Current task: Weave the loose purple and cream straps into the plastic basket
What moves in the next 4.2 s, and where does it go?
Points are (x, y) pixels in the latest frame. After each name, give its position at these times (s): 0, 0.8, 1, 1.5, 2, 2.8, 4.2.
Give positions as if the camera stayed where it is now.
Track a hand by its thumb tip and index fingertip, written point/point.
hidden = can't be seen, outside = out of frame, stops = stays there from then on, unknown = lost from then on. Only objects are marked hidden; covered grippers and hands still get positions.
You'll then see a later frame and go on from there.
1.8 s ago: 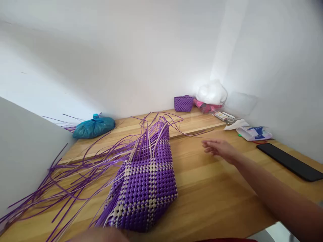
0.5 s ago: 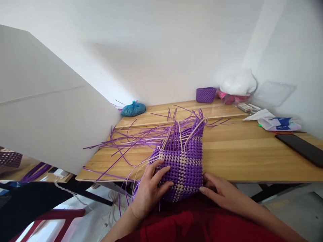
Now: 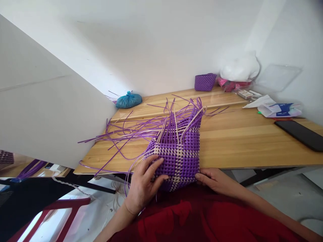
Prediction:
partly woven purple and cream basket with loose straps: (178, 155) (174, 154) (172, 154) (175, 153) (172, 155) (169, 155) (168, 158)
left hand: (162, 173)/(161, 159) (158, 135)/(158, 143) (162, 135)/(162, 142) (179, 144)/(177, 142) (178, 147)/(178, 144) (177, 144)/(175, 144) (178, 150)/(178, 146)
right hand: (196, 174)/(201, 184) (194, 159)/(188, 157) (191, 156)/(186, 156) (189, 155)/(186, 157) (186, 150)/(181, 149) (181, 92)/(182, 90) (225, 83)/(217, 74)

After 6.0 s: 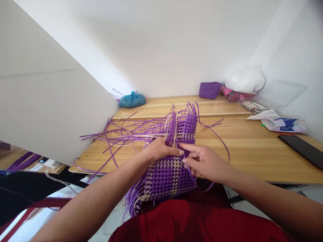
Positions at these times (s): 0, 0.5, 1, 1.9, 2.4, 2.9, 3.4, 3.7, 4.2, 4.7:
left hand: (183, 153)/(181, 149) (183, 154)/(180, 152) (181, 156)/(176, 156) (176, 155)/(174, 154) (176, 154)/(172, 154) (180, 150)/(176, 148) (181, 152)/(177, 151) (183, 154)/(179, 151) (182, 156)/(180, 152) (181, 150)/(180, 152)
right hand: (184, 159)/(177, 144) (193, 175)/(185, 152) unknown

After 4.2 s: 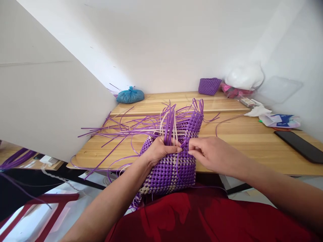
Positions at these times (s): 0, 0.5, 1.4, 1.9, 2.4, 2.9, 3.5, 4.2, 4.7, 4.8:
left hand: (183, 151)/(181, 147) (182, 145)/(180, 147) (182, 142)/(179, 143) (181, 144)/(180, 144) (181, 145)/(179, 145) (184, 142)/(178, 145) (183, 142)/(180, 145) (182, 142)/(178, 145) (185, 146)/(180, 146) (185, 147)/(181, 147)
right hand: (191, 150)/(195, 154) (191, 148)/(191, 153) (187, 144)/(193, 151) (188, 145)/(193, 151) (189, 145)/(195, 150) (189, 146)/(197, 151) (195, 152)/(198, 146) (197, 171)/(190, 159) (192, 158)/(200, 163) (189, 151)/(196, 157)

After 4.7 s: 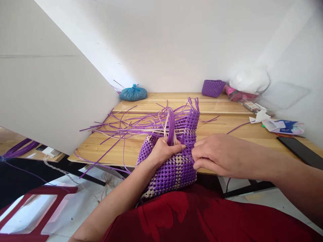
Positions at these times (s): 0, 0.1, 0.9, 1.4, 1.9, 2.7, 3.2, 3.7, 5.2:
partly woven purple and cream basket with loose straps: (169, 160) (168, 159) (169, 160) (169, 159) (168, 157) (168, 160) (168, 159) (168, 158) (175, 162)
right hand: (193, 157)/(201, 163) (189, 150)/(196, 157) (194, 134)/(194, 139) (211, 100)/(208, 97) (198, 139)/(197, 140) (185, 139)/(183, 137) (194, 116)/(188, 117) (196, 18)/(192, 66) (169, 140)/(172, 143)

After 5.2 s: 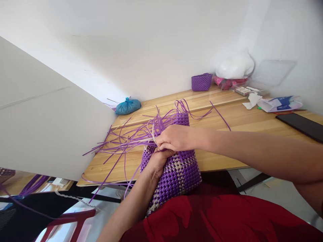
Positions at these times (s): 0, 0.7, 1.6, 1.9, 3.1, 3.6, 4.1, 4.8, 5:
partly woven purple and cream basket with loose straps: (174, 168) (170, 167) (166, 164) (166, 165) (166, 167) (168, 165) (170, 161) stops
left hand: (178, 151)/(175, 145) (176, 151)/(175, 151) (177, 152)/(174, 153) (175, 151)/(174, 155) (179, 157)/(177, 158) (176, 158)/(175, 153) (180, 147)/(177, 136) (178, 151)/(174, 146) (178, 148)/(175, 144)
right hand: (162, 147)/(166, 150) (185, 162)/(190, 166) (185, 174)/(189, 178) (188, 176)/(194, 181) (186, 106)/(188, 116) (191, 97)/(204, 107) (176, 140)/(178, 144) (190, 109)/(196, 114) (195, 114)/(198, 119)

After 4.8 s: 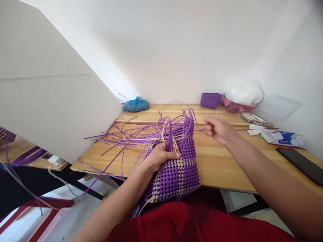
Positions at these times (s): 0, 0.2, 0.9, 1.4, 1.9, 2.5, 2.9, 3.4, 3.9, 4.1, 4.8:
left hand: (182, 157)/(178, 152) (182, 155)/(179, 151) (181, 155)/(179, 151) (186, 152)/(183, 148) (186, 153)/(183, 150) (186, 152)/(183, 151) (187, 152)/(183, 152) (188, 155)/(183, 151) (184, 153)/(180, 149) (183, 151)/(180, 150) (184, 148)/(181, 148)
right hand: (201, 122)/(205, 128) (205, 127)/(206, 132) (217, 121)/(219, 126) (192, 142)/(185, 139) (187, 136)/(180, 136) (189, 154)/(177, 141) (182, 158)/(174, 145) (181, 148)/(184, 151) (187, 150)/(195, 156) (185, 148)/(194, 155) (186, 153)/(194, 160)

